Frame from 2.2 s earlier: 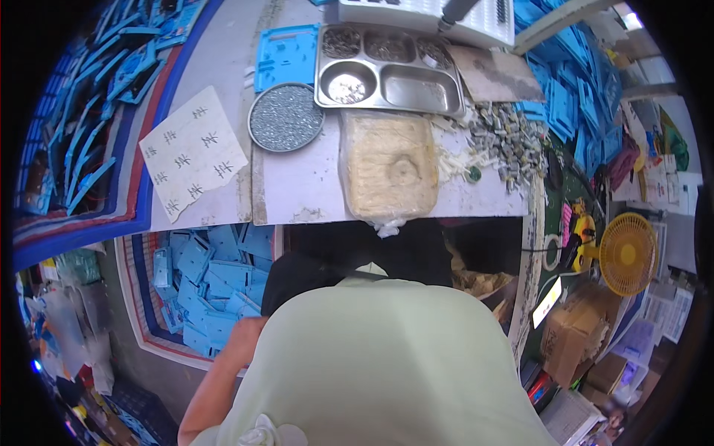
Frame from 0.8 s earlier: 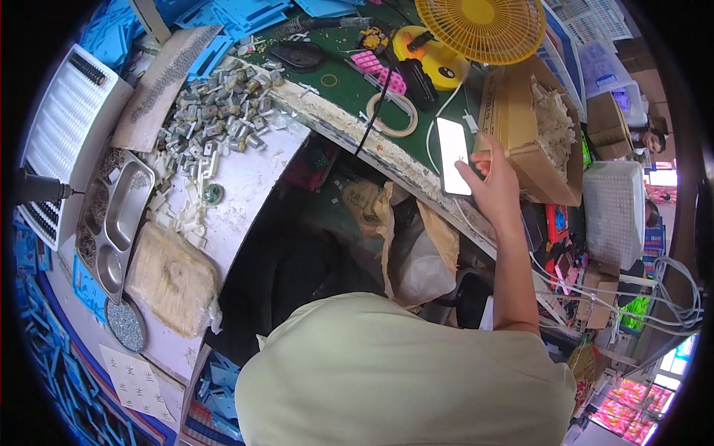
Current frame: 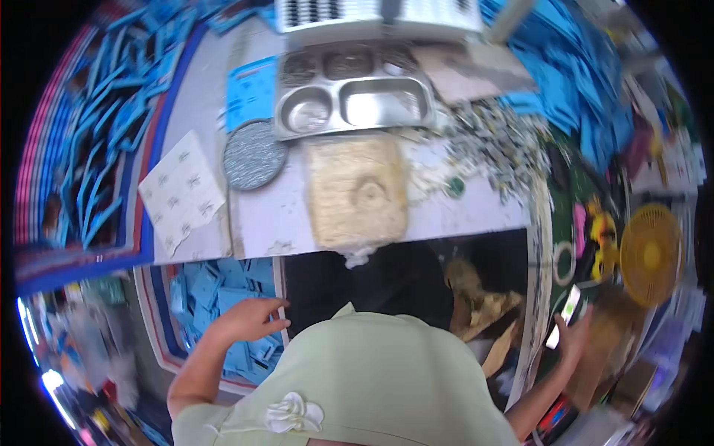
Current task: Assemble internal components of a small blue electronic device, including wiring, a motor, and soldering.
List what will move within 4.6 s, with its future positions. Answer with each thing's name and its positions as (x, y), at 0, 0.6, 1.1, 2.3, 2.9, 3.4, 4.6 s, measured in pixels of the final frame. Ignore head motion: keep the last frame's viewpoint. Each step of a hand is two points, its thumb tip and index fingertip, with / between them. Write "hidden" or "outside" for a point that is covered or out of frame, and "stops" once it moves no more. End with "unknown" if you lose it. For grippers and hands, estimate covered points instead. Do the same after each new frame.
blue device casing with circuit board and wires: (287, 18) (287, 18) (287, 18) (296, 13) (273, 80) (360, 194) (360, 187)
left hand: (286, 325)/(286, 308) (333, 250)/(335, 226) (209, 114)/(208, 113) (292, 8)/(287, 13) (286, 132)/(275, 92) (356, 261)/(356, 251) (357, 250)/(356, 240)
right hand: (562, 318)/(590, 302) (376, 217)/(368, 193) (401, 208)/(397, 190) (396, 214)/(392, 197) (309, 108)/(294, 99) (398, 178)/(402, 185) (379, 171)/(386, 167)

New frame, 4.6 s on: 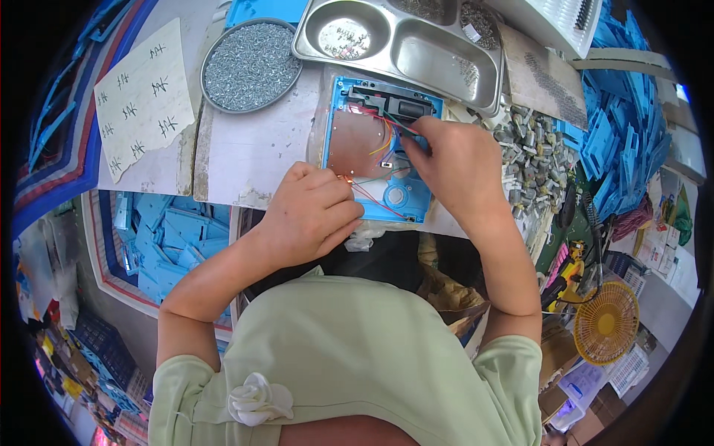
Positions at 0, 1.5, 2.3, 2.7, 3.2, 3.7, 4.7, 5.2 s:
small round black speaker: hidden hidden hidden hidden hidden hidden (492, 146) (395, 198)
left hand: (351, 223)/(355, 214) (355, 227)/(358, 218) (353, 226)/(358, 216) (368, 237)/(383, 217) (310, 222)/(306, 221) (325, 228)/(327, 215) (316, 227)/(319, 212) (319, 222)/(323, 206)
right hand: (412, 141)/(419, 139) (413, 147)/(422, 143) (428, 159)/(415, 146) (380, 287)/(382, 274) (344, 239)/(349, 200) (347, 234)/(347, 213) (511, 144)/(513, 126) (397, 202)/(402, 191)

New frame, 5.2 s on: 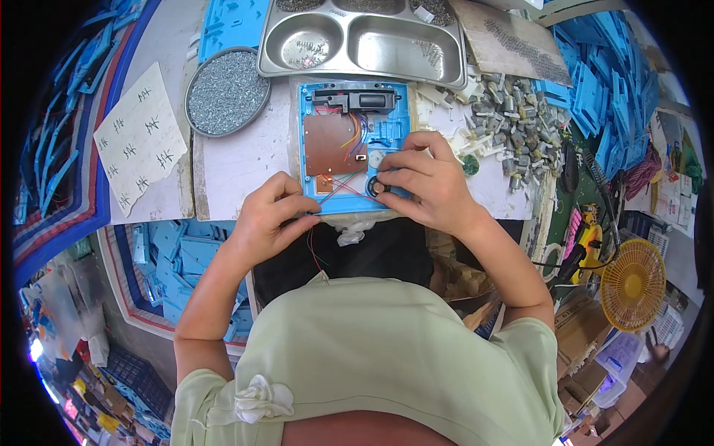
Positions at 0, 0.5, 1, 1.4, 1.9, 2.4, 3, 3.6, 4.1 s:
white plastic latch piece: hidden (435, 111) (463, 118) (483, 168) (424, 216) (464, 204) (434, 164) (389, 159) (391, 160)
small metal spring: hidden hidden hidden hidden (387, 211) (446, 212) (403, 164) (372, 160) (372, 158)
left hand: (314, 224)/(314, 208) (312, 229)/(312, 212) (414, 52)/(411, 47) (405, 93)/(410, 80) (369, 210)/(382, 208) (393, 156)/(393, 144) (376, 152)/(375, 143) (358, 160)/(356, 148) (353, 154)/(353, 148)
right hand: (384, 192)/(384, 179) (427, 134)/(430, 119) (462, 138)/(470, 125) (461, 183)/(476, 156) (416, 226)/(419, 203) (471, 216)/(450, 192) (444, 179)/(443, 157) (413, 177)/(408, 160) (411, 174)/(407, 156)

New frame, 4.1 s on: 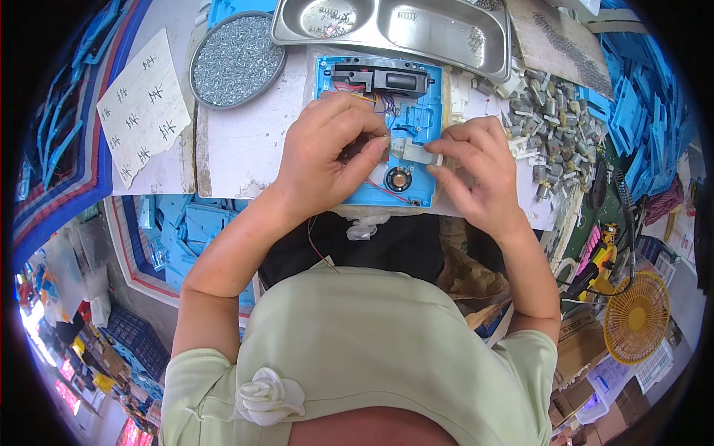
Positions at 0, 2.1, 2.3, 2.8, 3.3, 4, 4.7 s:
blue device casing with circuit board and wires: (382, 127) (391, 145) stops
small grey motor: hidden (512, 149) (543, 143) (539, 196) (502, 163) (447, 199) (433, 208)
left hand: (374, 140)/(375, 134) (508, 103)/(507, 94) (522, 28)/(514, 19) (525, 15)/(521, 7) (506, 137)/(512, 124) (423, 217)/(430, 193) (403, 210)/(408, 198)
right hand: (436, 169)/(435, 149) (528, 150)/(529, 147) (539, 164)/(542, 166) (531, 210)/(543, 185) (507, 180)/(505, 150) (448, 224)/(438, 168) (424, 220)/(442, 192)

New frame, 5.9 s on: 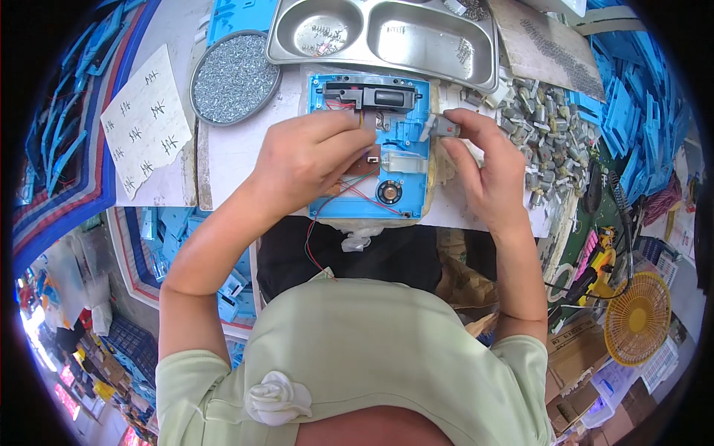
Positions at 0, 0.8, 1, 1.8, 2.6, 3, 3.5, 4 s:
small grey motor: (444, 127) hidden hidden hidden hidden hidden (412, 132) (412, 132)
black soldering iron: (618, 201) (618, 201) (618, 201) (618, 201) (618, 201) (618, 201) (618, 201) (622, 237)
left hand: (358, 152)/(374, 136) (350, 179)/(367, 152) (349, 171)/(363, 148) (367, 131)/(371, 114) (356, 123)/(363, 112) (382, 131)/(392, 118) (387, 134)/(394, 127) (391, 144)/(405, 136)
right hand: (440, 144)/(448, 119) (409, 135)/(397, 115) (378, 132)/(363, 113) (402, 127)/(401, 116) (405, 123)/(404, 112) (408, 130)/(410, 118) (595, 266)/(601, 256) (628, 283)/(627, 270)

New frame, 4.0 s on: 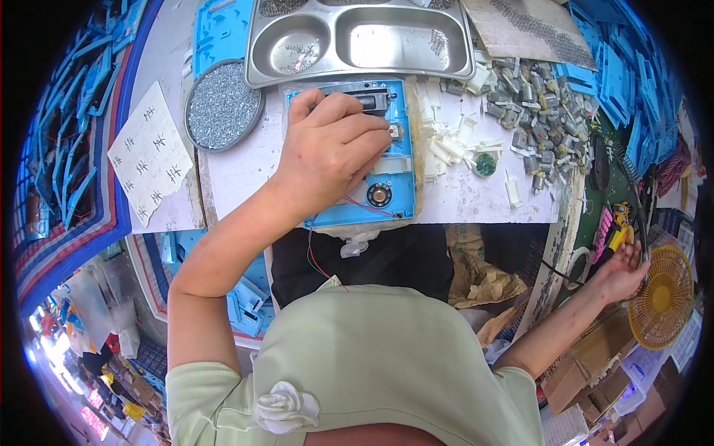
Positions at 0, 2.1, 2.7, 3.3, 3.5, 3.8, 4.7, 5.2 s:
black soldering iron: (636, 212) (472, 206) (467, 205) (472, 204) (472, 202) (471, 201) (462, 198) (455, 198)
right hand: (648, 261)/(645, 246) (458, 211)/(475, 196) (451, 208)/(468, 195) (461, 210)/(476, 199) (459, 207)/(477, 197) (457, 204)/(474, 194) (449, 195)/(466, 186) (445, 197)/(459, 188)

